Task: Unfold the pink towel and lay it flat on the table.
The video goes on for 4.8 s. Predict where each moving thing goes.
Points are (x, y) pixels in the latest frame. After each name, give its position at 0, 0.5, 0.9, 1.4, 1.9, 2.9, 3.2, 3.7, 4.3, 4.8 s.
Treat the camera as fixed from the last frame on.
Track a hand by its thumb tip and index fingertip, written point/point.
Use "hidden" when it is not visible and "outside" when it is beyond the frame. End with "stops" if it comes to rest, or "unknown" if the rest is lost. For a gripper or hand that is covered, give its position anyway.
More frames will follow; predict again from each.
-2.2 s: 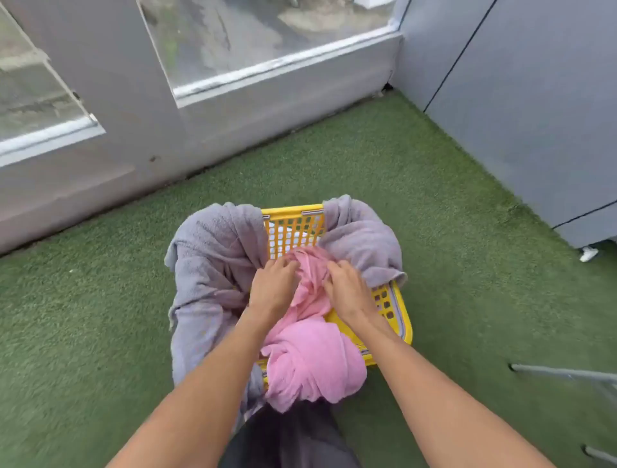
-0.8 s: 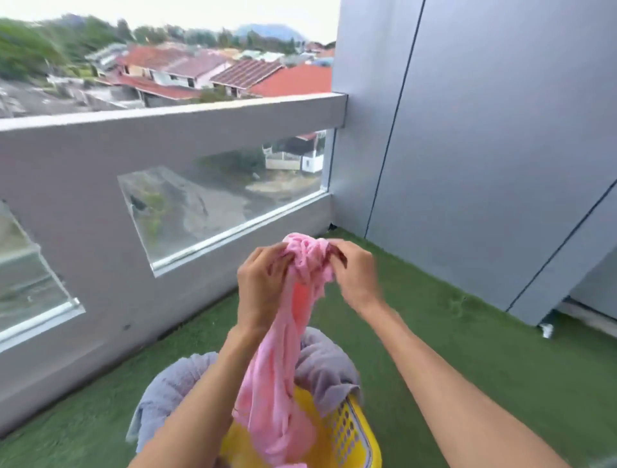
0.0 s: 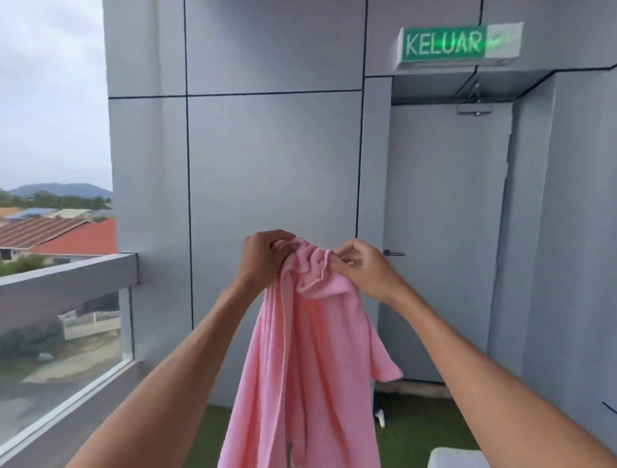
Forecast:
pink towel: (307, 362) (337, 356) (346, 318) (379, 325) (392, 339) (377, 344) (384, 341) (377, 343) (371, 338) (381, 343)
left hand: (292, 242)/(296, 242) (335, 270)/(338, 271) (354, 255)/(354, 255) (383, 278)/(382, 277) (390, 300)/(388, 305) (380, 292)/(380, 293) (376, 296)/(377, 301) (390, 303)/(380, 308) (388, 298)/(384, 306) (387, 306)/(381, 315)
right hand: (326, 260)/(333, 260) (367, 287)/(367, 291) (377, 261)/(376, 263) (388, 268)/(388, 270) (420, 275)/(416, 278) (383, 295)/(385, 298) (393, 289)/(395, 289) (399, 291)/(401, 291) (395, 300)/(396, 301) (403, 300)/(405, 301)

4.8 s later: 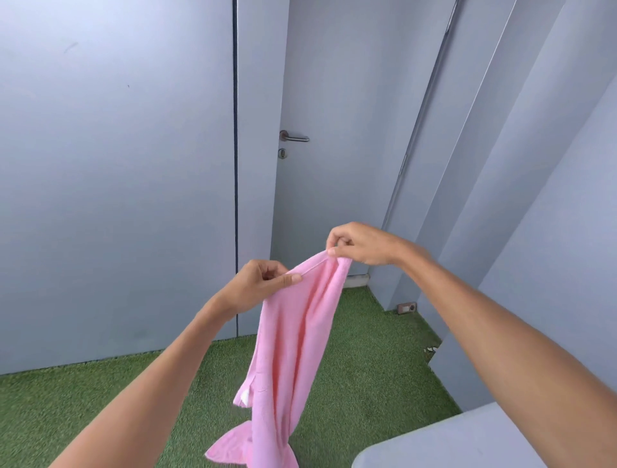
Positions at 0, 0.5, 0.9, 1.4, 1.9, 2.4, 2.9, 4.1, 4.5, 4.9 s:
pink towel: (287, 362) (293, 366) (297, 356) (292, 360) (290, 371) (297, 413) (364, 439) (405, 430) (442, 432) (474, 460)
left hand: (301, 279)/(286, 290) (328, 265)/(320, 275) (295, 294)/(278, 305) (306, 282)/(292, 291) (310, 279)/(298, 287) (301, 335)/(289, 344) (344, 428)/(344, 443) (372, 447)/(371, 447) outside outside
right hand: (330, 252)/(333, 255) (319, 283)/(312, 275) (354, 258)/(358, 258) (331, 264)/(335, 264) (316, 282)/(319, 279) (377, 332)/(369, 314) (460, 408)/(459, 409) (549, 400)/(554, 405) (572, 422)/(573, 425) outside

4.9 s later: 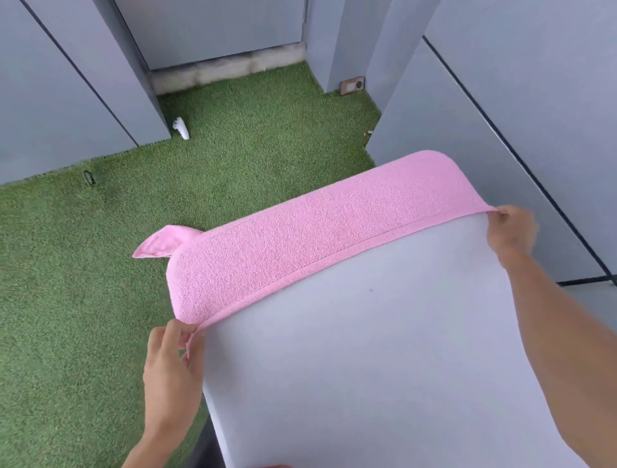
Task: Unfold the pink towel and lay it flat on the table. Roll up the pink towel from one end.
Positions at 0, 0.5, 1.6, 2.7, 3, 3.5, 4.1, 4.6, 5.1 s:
pink towel: (323, 230) (355, 293) outside outside outside outside outside outside outside
left hand: (199, 336)/(199, 337) outside outside outside outside outside outside outside outside
right hand: (497, 215)/(491, 222) (562, 315)/(554, 311) outside outside outside outside outside outside outside

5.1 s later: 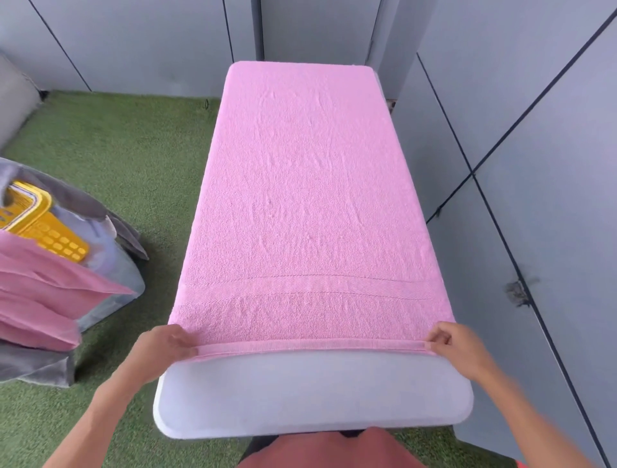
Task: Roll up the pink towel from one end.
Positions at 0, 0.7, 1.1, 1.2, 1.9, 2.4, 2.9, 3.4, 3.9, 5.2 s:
left hand: (199, 353)/(191, 348) (182, 373)/(183, 350) (177, 373)/(179, 362) (167, 383)/(177, 361) (178, 359)/(180, 359) (174, 372)/(186, 348) (179, 360)/(184, 341) (178, 352)/(182, 344) (173, 363)/(183, 346) (176, 372)/(186, 342)
right hand: (426, 348)/(430, 345) (443, 365)/(437, 344) (452, 359)/(445, 352) (450, 358)/(442, 351) (441, 342)/(440, 342) (445, 350)/(439, 338) (450, 340)/(438, 329) (447, 350)/(447, 343) (451, 349)/(443, 343) (441, 359)/(441, 340)

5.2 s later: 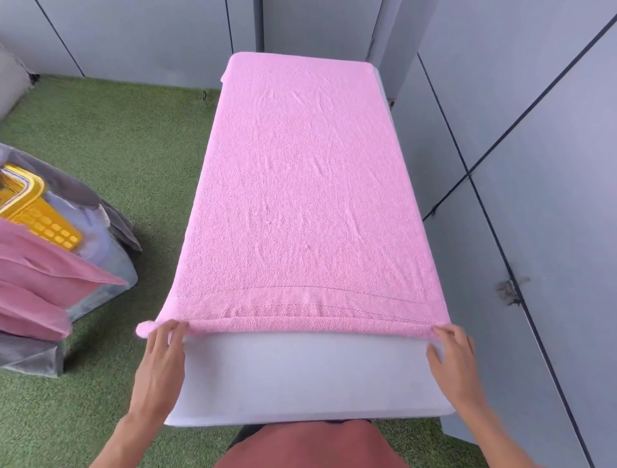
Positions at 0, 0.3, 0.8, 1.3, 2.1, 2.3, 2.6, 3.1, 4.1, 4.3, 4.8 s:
left hand: (172, 361)/(183, 331) (171, 338)/(184, 325) (177, 327)/(182, 326) (180, 333)/(189, 318) (185, 338)/(190, 312) (184, 323)/(191, 307) (184, 328)/(192, 318) (183, 337)/(190, 307) (189, 337)/(189, 310) (185, 333)/(189, 307) (182, 312)/(189, 306)
right hand: (435, 353)/(435, 334) (449, 344)/(437, 330) (447, 335)/(436, 331) (441, 336)/(431, 319) (428, 343)/(429, 323) (437, 332)/(428, 318) (449, 333)/(436, 332) (430, 338)/(430, 313) (442, 338)/(438, 321) (422, 332)/(428, 310) (434, 318)/(430, 307)

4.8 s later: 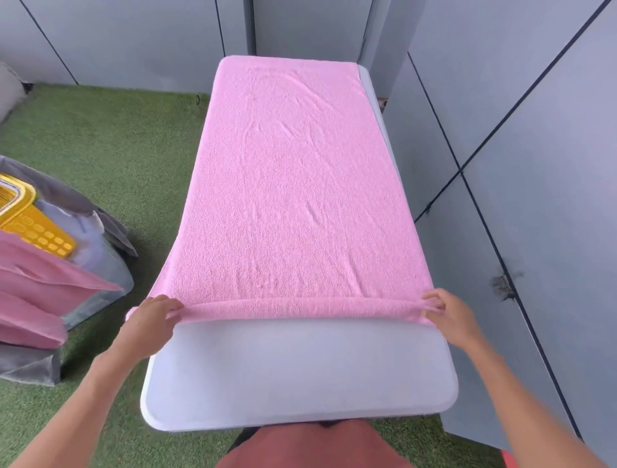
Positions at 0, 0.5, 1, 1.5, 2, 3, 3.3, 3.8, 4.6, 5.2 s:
left hand: (173, 315)/(181, 310) (180, 328)/(180, 304) (164, 318)/(175, 309) (178, 327)/(181, 301) (178, 333)/(184, 309) (175, 310)/(187, 306) (181, 315)/(183, 307) (168, 323)/(186, 305) (175, 315)/(189, 298) (185, 314)/(189, 296)
right hand: (426, 314)/(421, 304) (415, 323)/(411, 304) (426, 315)/(410, 307) (412, 320)/(410, 298) (432, 311)/(419, 301) (426, 315)/(423, 319) (425, 318)/(416, 302) (421, 313)/(415, 304) (421, 305)/(408, 292) (404, 310)/(406, 289)

